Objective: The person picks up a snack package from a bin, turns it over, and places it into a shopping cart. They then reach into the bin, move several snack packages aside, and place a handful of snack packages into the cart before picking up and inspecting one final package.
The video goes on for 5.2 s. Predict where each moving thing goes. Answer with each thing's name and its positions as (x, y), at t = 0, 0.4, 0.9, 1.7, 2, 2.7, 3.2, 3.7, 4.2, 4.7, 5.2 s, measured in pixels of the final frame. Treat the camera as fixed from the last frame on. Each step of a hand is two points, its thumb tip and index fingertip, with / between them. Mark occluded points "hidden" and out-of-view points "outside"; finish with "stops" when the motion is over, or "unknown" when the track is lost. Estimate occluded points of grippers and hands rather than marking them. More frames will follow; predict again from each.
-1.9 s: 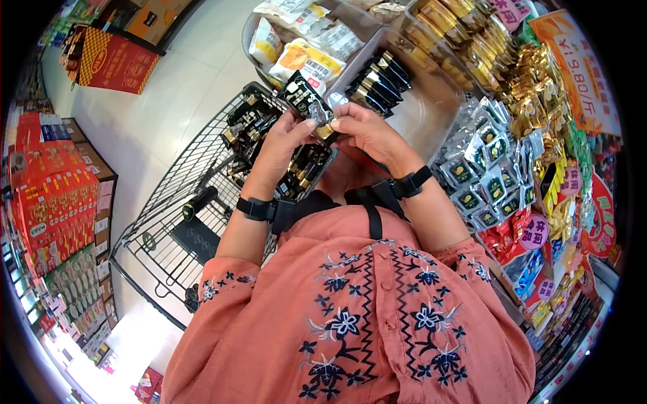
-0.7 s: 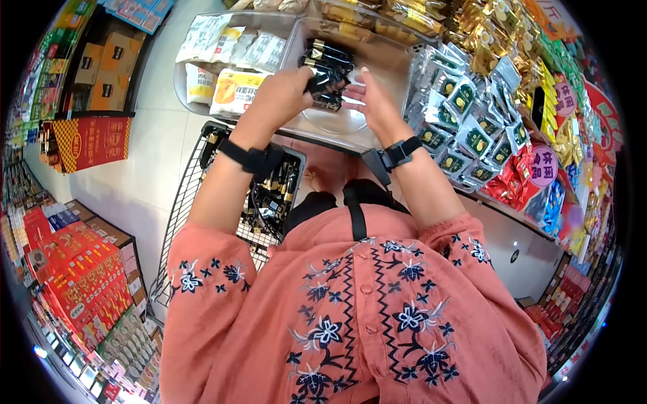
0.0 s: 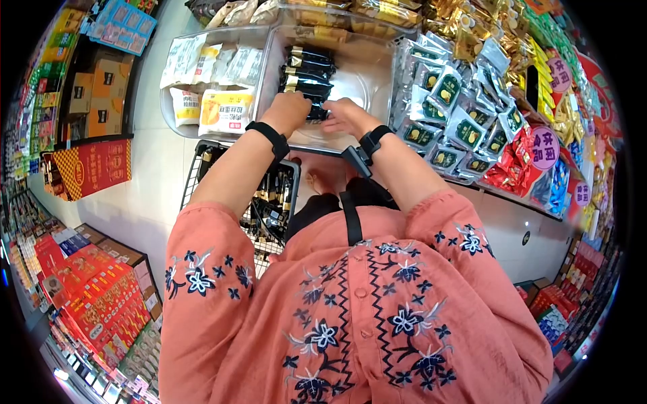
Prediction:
black and gold snack packet: (311, 110) (308, 112) (303, 113) (298, 114) (298, 114) (298, 114) (298, 114) (298, 114) (298, 114) (298, 114) hidden
black and gold snack packet: hidden hidden hidden hidden hidden hidden (219, 187) (231, 178) (264, 149) (277, 145) (300, 109)
left hand: (298, 112)/(302, 107) (296, 113)/(292, 111) (303, 133)/(296, 131) (287, 124)/(283, 113) (209, 182)/(212, 177) (246, 188)/(234, 184) (211, 207)/(218, 200) (224, 201)/(228, 190) (225, 152)/(226, 139) (245, 134)/(247, 126) (223, 146)/(228, 137)
right hand: (322, 103)/(322, 109) (318, 104)/(321, 110) (316, 107)/(318, 112) (320, 97)/(321, 98) (319, 78)/(319, 76) (267, 142)/(267, 144) (247, 160)/(248, 161) (232, 168)/(233, 164) (259, 148)/(261, 142) (279, 146)/(277, 139) (302, 108)/(305, 101)

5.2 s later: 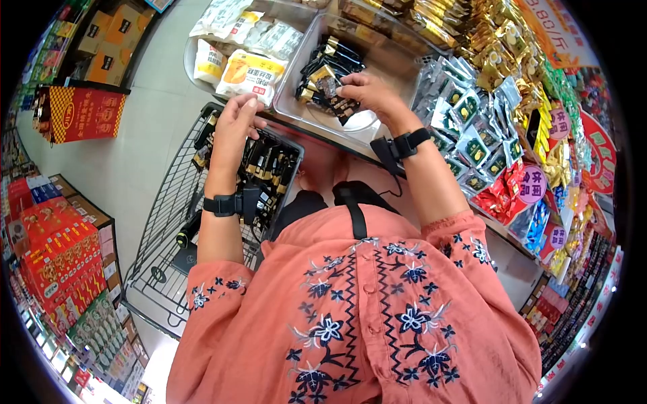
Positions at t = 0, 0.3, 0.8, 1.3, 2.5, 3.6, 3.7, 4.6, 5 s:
black and gold snack packet: (333, 91) (328, 103) (316, 108) (315, 110) (301, 116) hidden hidden hidden hidden
black and gold snack packet: hidden hidden hidden hidden hidden (239, 129) (244, 122) (333, 104) (331, 115)
left hand: (253, 100)/(257, 96) (249, 117)/(252, 114) (244, 130)/(247, 128) (243, 133)/(247, 131) (249, 155)/(243, 153) (203, 132)/(212, 121) (216, 117)/(227, 109) (313, 107)/(322, 99) (312, 116)/(320, 109)
right hand: (337, 89)/(338, 84) (331, 103)/(334, 91) (322, 112)/(322, 103) (322, 102)/(322, 99) (285, 137)/(285, 140) (272, 138)/(267, 135) (269, 143)/(266, 141) (353, 91)/(350, 106) (346, 98)/(344, 110)

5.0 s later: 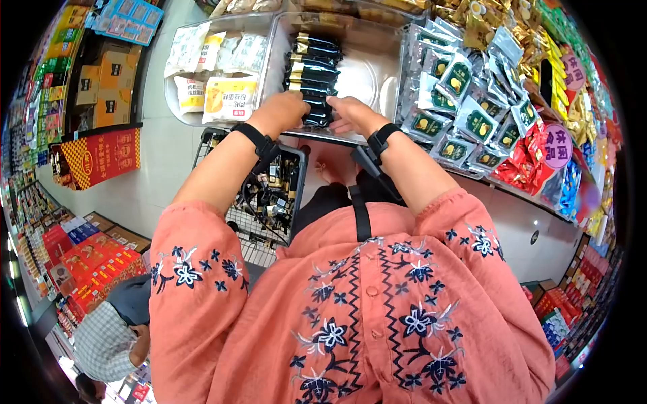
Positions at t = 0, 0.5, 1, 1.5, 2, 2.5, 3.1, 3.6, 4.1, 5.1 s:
left hand: (297, 123)/(304, 113) (300, 121)/(304, 108) (283, 86)/(280, 84) (303, 122)/(299, 119) (312, 75)/(305, 60) (315, 70)/(307, 57) (217, 151)/(210, 143) (273, 179)/(259, 174) (274, 179)/(264, 172) (355, 158)/(346, 148)
right hand: (325, 97)/(331, 106) (327, 92)/(330, 100) (331, 93)/(333, 102) (328, 94)/(330, 103) (335, 77)/(337, 74) (339, 54)/(346, 54) (335, 46)/(339, 49) (287, 111)/(281, 114) (322, 144)/(315, 146) (367, 143)/(354, 132)

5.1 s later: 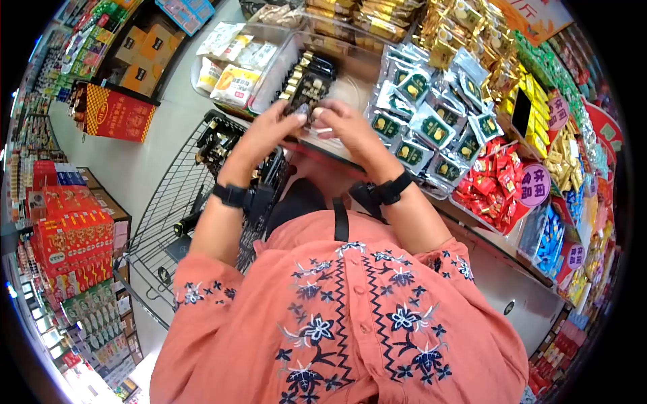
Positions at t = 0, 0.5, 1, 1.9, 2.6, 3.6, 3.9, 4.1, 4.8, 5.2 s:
black and gold snack packet: (311, 91) (339, 113) (347, 95) (357, 77) stops
left hand: (304, 116)/(303, 117) (328, 113)/(335, 104) (334, 95)/(338, 87) (350, 71)/(354, 68) (350, 92)/(348, 86) (353, 73)/(357, 70) (355, 73)/(359, 72) (356, 74)/(360, 71) (361, 79)/(364, 73) (357, 89)/(357, 85)
right hand: (318, 110)/(314, 109) (388, 93)/(381, 90) (373, 83)/(365, 82) (367, 95)/(360, 95) (356, 95)/(349, 96) (352, 103)/(346, 105) (354, 105)/(347, 107) stops

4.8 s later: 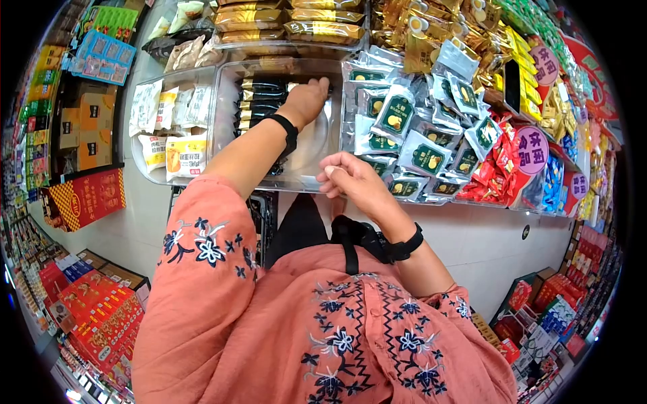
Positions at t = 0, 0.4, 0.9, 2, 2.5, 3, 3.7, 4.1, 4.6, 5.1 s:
wire shopping cart: (243, 230) (243, 230) (243, 230) (221, 290) (219, 283) (219, 275) stops
left hand: (320, 95)/(321, 87) (319, 109)/(316, 101) (318, 106)/(316, 98) (267, 258)/(259, 250) (265, 257)/(260, 252) (262, 256)/(258, 250) (266, 256)/(260, 249) (226, 240)/(224, 239) (228, 219)/(217, 218) (214, 249)/(221, 241)
right hand: (329, 168)/(322, 167) (329, 170)/(321, 169) (324, 176)/(317, 174) (297, 217)/(293, 201) (296, 199)/(295, 187) (294, 200)/(292, 191) (283, 191)/(283, 188) (252, 190)/(253, 189) (256, 196)/(256, 197) (244, 206)/(245, 205)

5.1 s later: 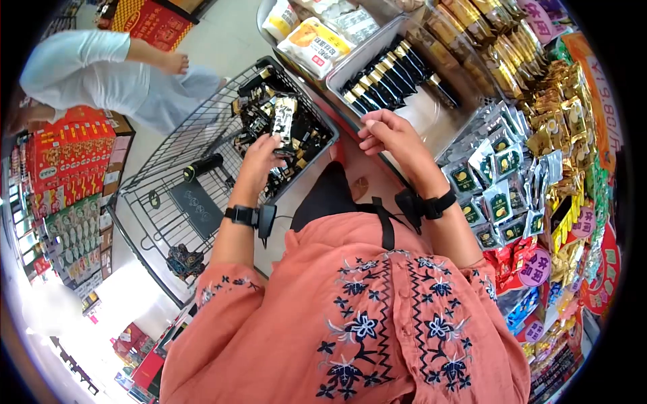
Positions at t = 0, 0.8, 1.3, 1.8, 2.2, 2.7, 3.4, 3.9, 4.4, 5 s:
black and gold snack packet: (284, 119) (378, 114) (399, 122) (396, 116) (426, 102) (435, 98) (451, 99) (449, 100) (464, 63) (451, 98)
left hand: (277, 136)/(283, 136) (362, 133)/(361, 122) (372, 122)/(377, 128) (371, 105)/(373, 113) (424, 97)/(412, 95) (443, 87)/(429, 95) (442, 95)/(449, 92) (438, 93)/(445, 92) (459, 74)/(458, 59) (437, 95)/(446, 93)
right hand: (370, 121)/(362, 122) (393, 111)/(384, 110) (422, 117)/(414, 115) (422, 112)/(416, 111) (441, 109)/(433, 104) (449, 107)/(439, 103) (433, 115)/(429, 113) (426, 112)/(424, 111) (431, 115)/(427, 113) (431, 110)/(429, 110)

